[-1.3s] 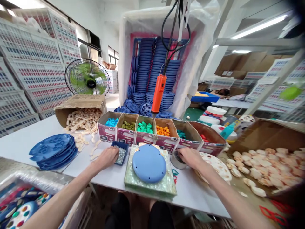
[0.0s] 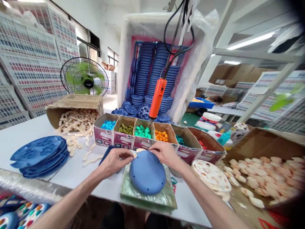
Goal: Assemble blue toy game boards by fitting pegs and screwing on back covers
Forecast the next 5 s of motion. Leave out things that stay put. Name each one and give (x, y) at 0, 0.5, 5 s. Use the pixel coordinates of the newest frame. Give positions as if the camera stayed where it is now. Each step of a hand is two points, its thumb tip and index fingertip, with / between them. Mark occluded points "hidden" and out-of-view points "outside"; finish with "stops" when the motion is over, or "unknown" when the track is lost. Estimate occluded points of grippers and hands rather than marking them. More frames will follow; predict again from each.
right hand: (152, 150)/(149, 152) (151, 151)/(147, 153) (181, 158)/(179, 155)

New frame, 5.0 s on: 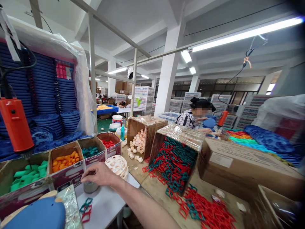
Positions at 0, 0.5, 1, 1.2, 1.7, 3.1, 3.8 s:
right hand: (80, 182)/(79, 180) (75, 187)/(75, 185) (70, 198)/(72, 196) (65, 205)/(67, 204) (46, 216)/(50, 213) (61, 225)/outside outside

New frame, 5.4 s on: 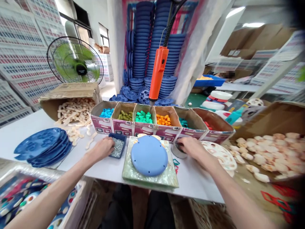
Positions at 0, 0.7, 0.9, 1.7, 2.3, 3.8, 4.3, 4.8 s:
left hand: (112, 147)/(113, 150) (113, 146)/(114, 149) (114, 144)/(115, 147) (117, 145)/(119, 145) (115, 144)/(119, 137) unknown
right hand: (182, 146)/(179, 148) (182, 144)/(180, 146) (184, 144)/(181, 144) (152, 170)/(150, 171) (164, 168)/(162, 160) unknown

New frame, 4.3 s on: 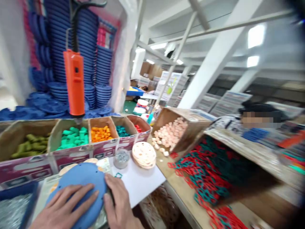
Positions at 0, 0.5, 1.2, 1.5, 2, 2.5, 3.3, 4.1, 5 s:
orange electric screwdriver: (75, 84) (75, 84) (104, 102) (103, 121) (101, 127) (110, 120) (116, 132) (114, 134) (81, 139)
right hand: (108, 200)/(109, 180) (111, 167)/(108, 150) (63, 105)/(71, 92) (59, 131)/(68, 120) (57, 141)/(65, 128) (67, 135)/(75, 121) (85, 146)/(88, 136) (83, 150)/(86, 138) (9, 169)/(13, 152)

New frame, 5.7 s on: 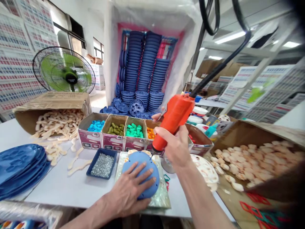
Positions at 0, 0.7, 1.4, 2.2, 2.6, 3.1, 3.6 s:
orange electric screwdriver: (173, 122) (179, 151) (170, 159) (184, 127) (147, 142) (149, 149) (143, 152)
left hand: (149, 201)/(157, 182) (149, 198)/(158, 182) (149, 199)/(154, 181) (149, 200)/(157, 184) (148, 205)/(156, 194) (147, 203)/(153, 196) (144, 204)/(153, 197)
right hand: (155, 129)/(160, 118) (165, 160)/(166, 152) (148, 175)/(146, 164) (163, 149)/(170, 132) (122, 158)/(124, 144) (122, 162)/(124, 151) (116, 169)/(117, 156)

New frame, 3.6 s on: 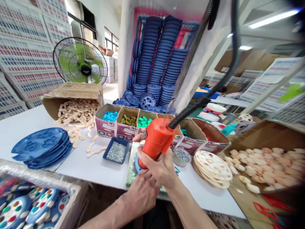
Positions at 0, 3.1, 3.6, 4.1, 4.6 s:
round blue toy game board: (150, 164) (151, 157) (150, 158) (146, 158) (140, 174)
orange electric screwdriver: (156, 142) (174, 83) stops
left hand: (156, 187)/(164, 182) (164, 181)/(172, 172) (155, 172)/(151, 152) (135, 158)/(133, 149) (133, 157)/(138, 158)
right hand: (137, 152)/(137, 141) (166, 159)/(170, 149) (170, 168)/(163, 154) (169, 167)/(161, 155) (161, 189)/(159, 175)

